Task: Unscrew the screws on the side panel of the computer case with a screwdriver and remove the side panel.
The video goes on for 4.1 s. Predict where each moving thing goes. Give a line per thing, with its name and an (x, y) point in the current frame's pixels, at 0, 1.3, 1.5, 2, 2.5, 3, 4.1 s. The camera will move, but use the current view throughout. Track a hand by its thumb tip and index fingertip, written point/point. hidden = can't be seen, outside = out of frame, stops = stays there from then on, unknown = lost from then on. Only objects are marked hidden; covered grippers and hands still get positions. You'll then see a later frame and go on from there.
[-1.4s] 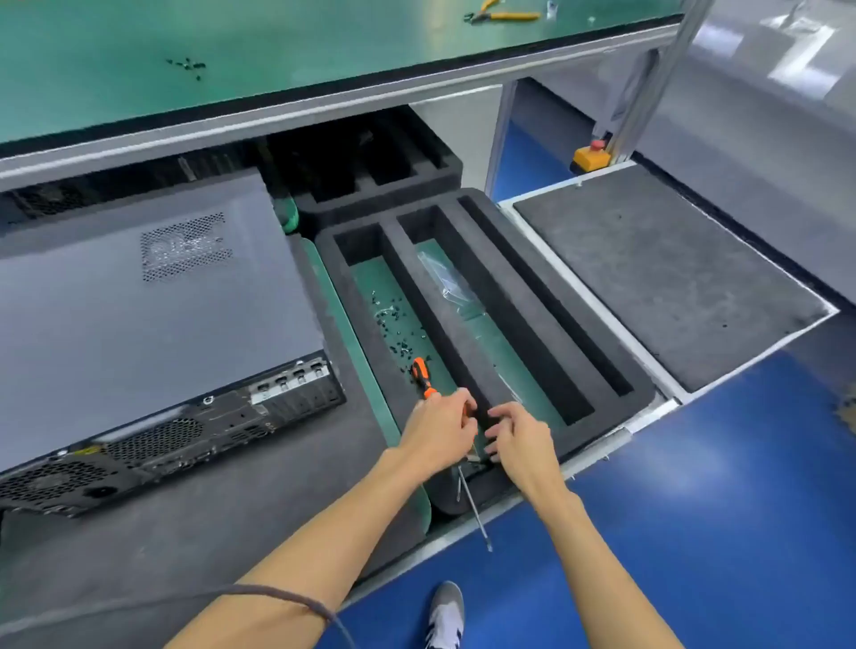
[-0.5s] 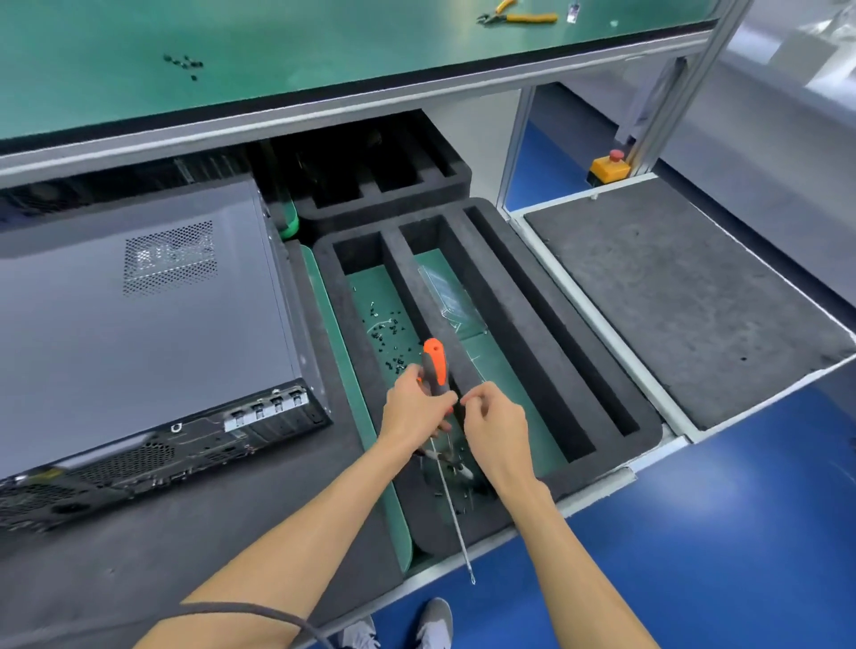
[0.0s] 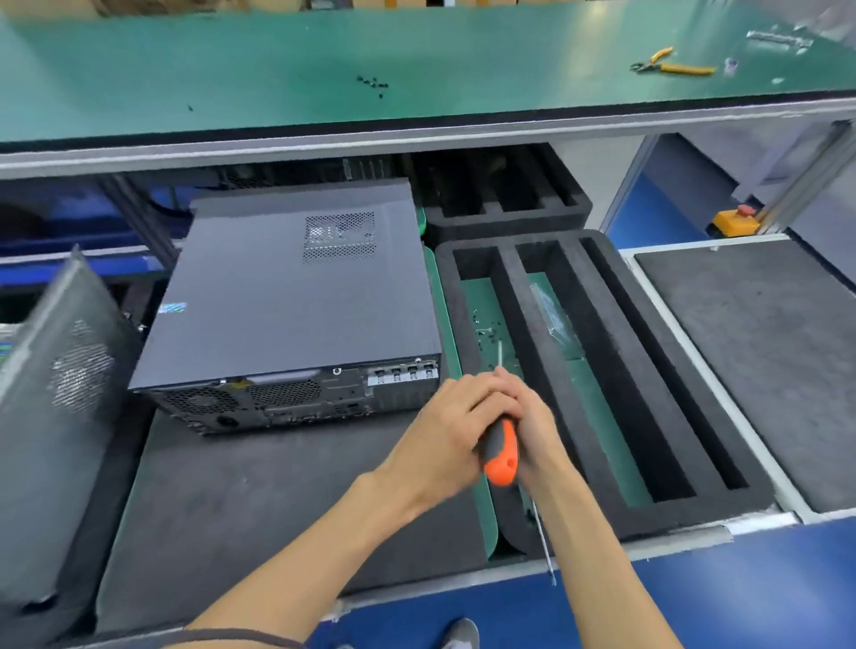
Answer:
large orange and black screwdriver: (500, 439) (431, 502) (435, 499) (433, 492) (436, 488) (439, 485) (447, 480)
left hand: (485, 429)/(516, 405) (423, 394)/(439, 402) (420, 392)/(437, 404) (418, 389)/(435, 399) (420, 377)/(430, 406) (387, 353)/(389, 318) (402, 370)/(419, 359)
right hand: (494, 370)/(481, 385) (419, 432)/(407, 452) (417, 434)/(407, 453) (417, 425)/(405, 444) unknown

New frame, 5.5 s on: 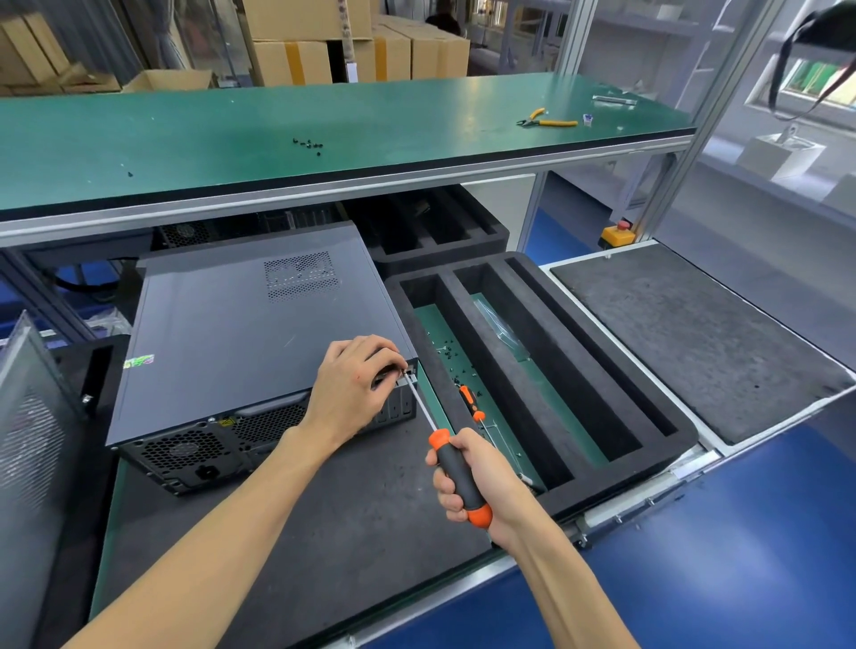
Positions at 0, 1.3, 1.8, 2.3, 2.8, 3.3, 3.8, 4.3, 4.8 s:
large orange and black screwdriver: (449, 462) (446, 465) (445, 467) (454, 462) (453, 461) (383, 492) (238, 551) (235, 550) (230, 552)
small silver screw: (405, 375) (401, 371) (403, 374) (408, 373) (389, 416) (369, 461) (348, 506) stops
left hand: (396, 371)/(400, 366) (395, 373)/(399, 359) (395, 372)/(406, 367) (397, 371)/(399, 365) (381, 473)/(387, 470) (360, 494)/(365, 500) (201, 438)/(201, 416) (207, 428)/(206, 416) (208, 430)/(206, 417)
right hand: (446, 445)/(430, 466) (441, 449)/(427, 471) (433, 448)/(421, 467) (452, 445)/(431, 469) (449, 445)/(425, 468) (383, 466)/(361, 514) (225, 522)/(209, 563) (228, 521)/(205, 561) (224, 524)/(201, 565)

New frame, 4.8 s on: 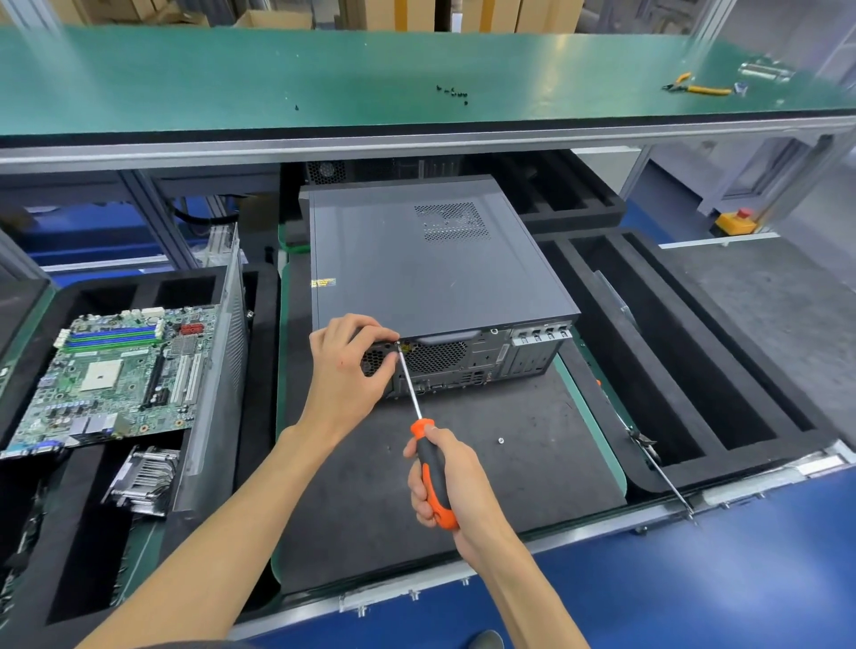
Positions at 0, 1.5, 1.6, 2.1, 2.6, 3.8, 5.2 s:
large orange and black screwdriver: (431, 456) (426, 447) (426, 450) (413, 453) (417, 451) (430, 448) (428, 453)
left hand: (394, 350)/(396, 338) (385, 359)/(395, 338) (384, 360)/(395, 338) (384, 367)/(394, 339) (380, 370)/(393, 340) (377, 371)/(392, 341) (390, 351)/(405, 343)
right hand: (423, 432)/(406, 462) (419, 415)/(401, 432) (414, 416)/(397, 439) (399, 419)/(411, 444) (399, 417)/(389, 440) (428, 413)/(395, 443) (409, 414)/(395, 428)

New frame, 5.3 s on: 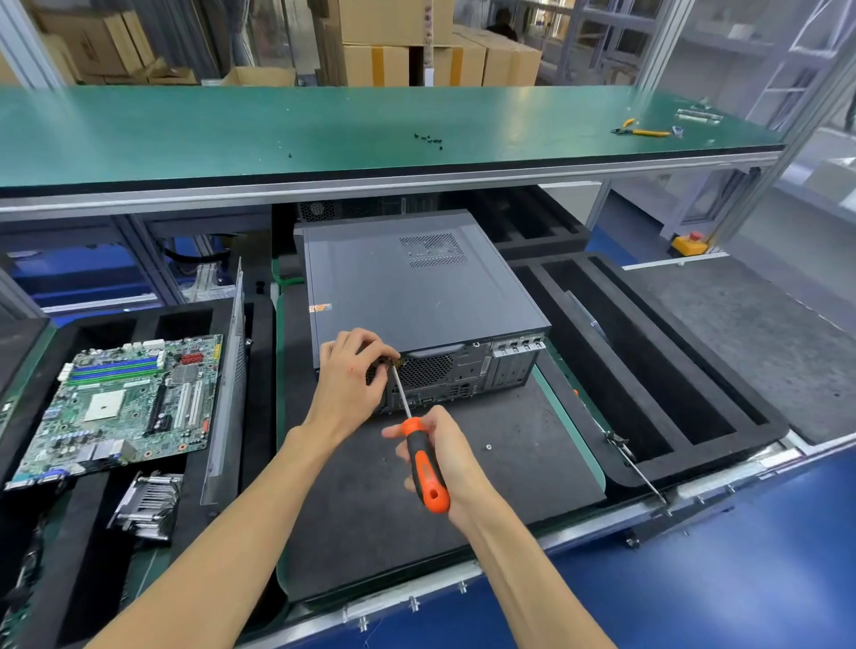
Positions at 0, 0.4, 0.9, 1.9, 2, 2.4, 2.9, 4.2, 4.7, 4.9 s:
large orange and black screwdriver: (421, 452) (436, 445) (427, 454) (442, 464) (463, 468) (537, 494) (553, 463) (577, 403) (569, 412) (571, 409)
left hand: (382, 367)/(395, 355) (380, 370)/(390, 354) (375, 371)/(392, 356) (388, 360)/(384, 357) (399, 363)/(398, 358) (480, 443)/(488, 440) (497, 430)/(499, 437) (528, 388)/(549, 389) (500, 435)/(518, 442) (487, 416)/(506, 411)
right hand: (418, 422)/(385, 439) (422, 412)/(391, 410) (396, 430)/(415, 439) (422, 447)/(438, 433) (445, 444)/(460, 432) (519, 471)/(531, 465) (538, 446)/(544, 437) (570, 385)/(561, 387) (557, 411)/(563, 393) (559, 403)/(571, 387)

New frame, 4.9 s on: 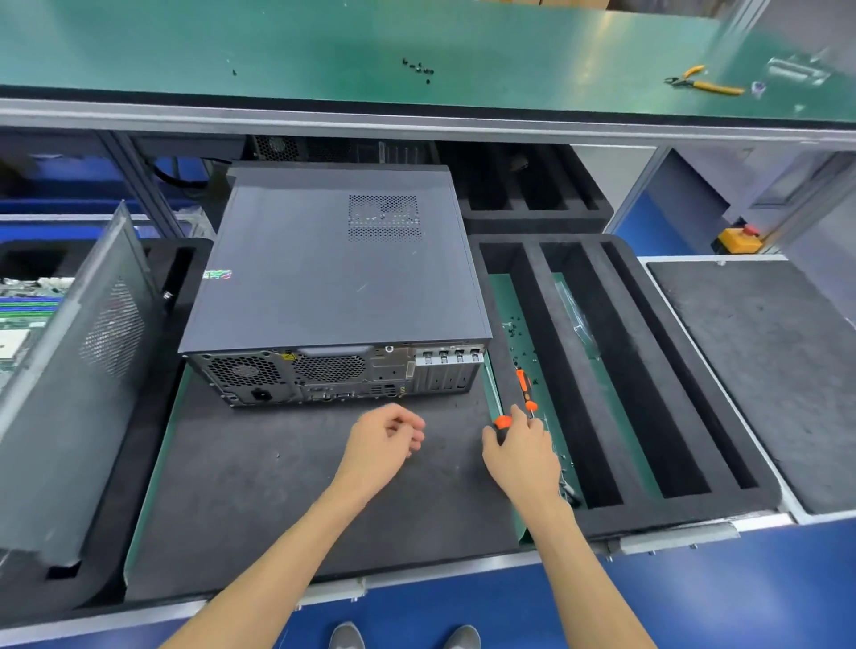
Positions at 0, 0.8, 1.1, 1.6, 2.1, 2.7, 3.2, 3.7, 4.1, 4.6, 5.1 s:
large orange and black screwdriver: (506, 436) (515, 457) stops
dark grey vented side panel: (340, 258) (342, 267) (342, 269) (340, 271) (344, 282) (335, 266) (660, 158) outside (828, 303) (806, 296) (775, 358)
left hand: (397, 431)/(419, 430) (331, 342)/(330, 357) (328, 342)/(328, 359) (327, 346)/(325, 359) (341, 346)/(327, 355) (332, 362)/(330, 355) (573, 328)/(584, 326) (665, 385)/(666, 385) (644, 370)/(645, 363) stops
right hand: (493, 426)/(518, 407) (412, 367)/(343, 388) (411, 370)/(341, 394) (406, 373)/(337, 393) (390, 360)/(364, 344) (372, 378)/(351, 369) (805, 221)/(778, 250) outside outside outside outside

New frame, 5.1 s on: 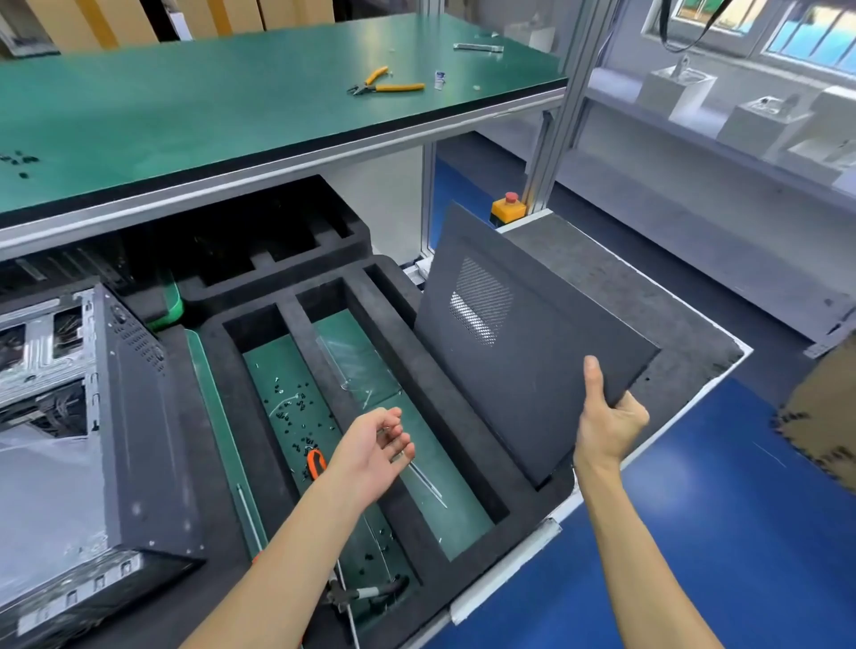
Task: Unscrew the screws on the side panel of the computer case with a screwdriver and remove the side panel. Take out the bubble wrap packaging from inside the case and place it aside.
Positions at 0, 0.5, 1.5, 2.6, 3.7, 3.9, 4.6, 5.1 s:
dark grey vented side panel: (528, 341) (527, 345) (458, 364) (458, 364) (458, 364) (458, 364) hidden hidden
clear bubble wrap packaging: (48, 506) (48, 506) outside (31, 495) outside outside hidden hidden
left hand: (400, 427)/(404, 414) (352, 422)/(357, 408) outside outside outside outside unknown
right hand: (587, 357)/(585, 406) (625, 354)/(681, 334) outside/(55, 459) outside outside outside unknown

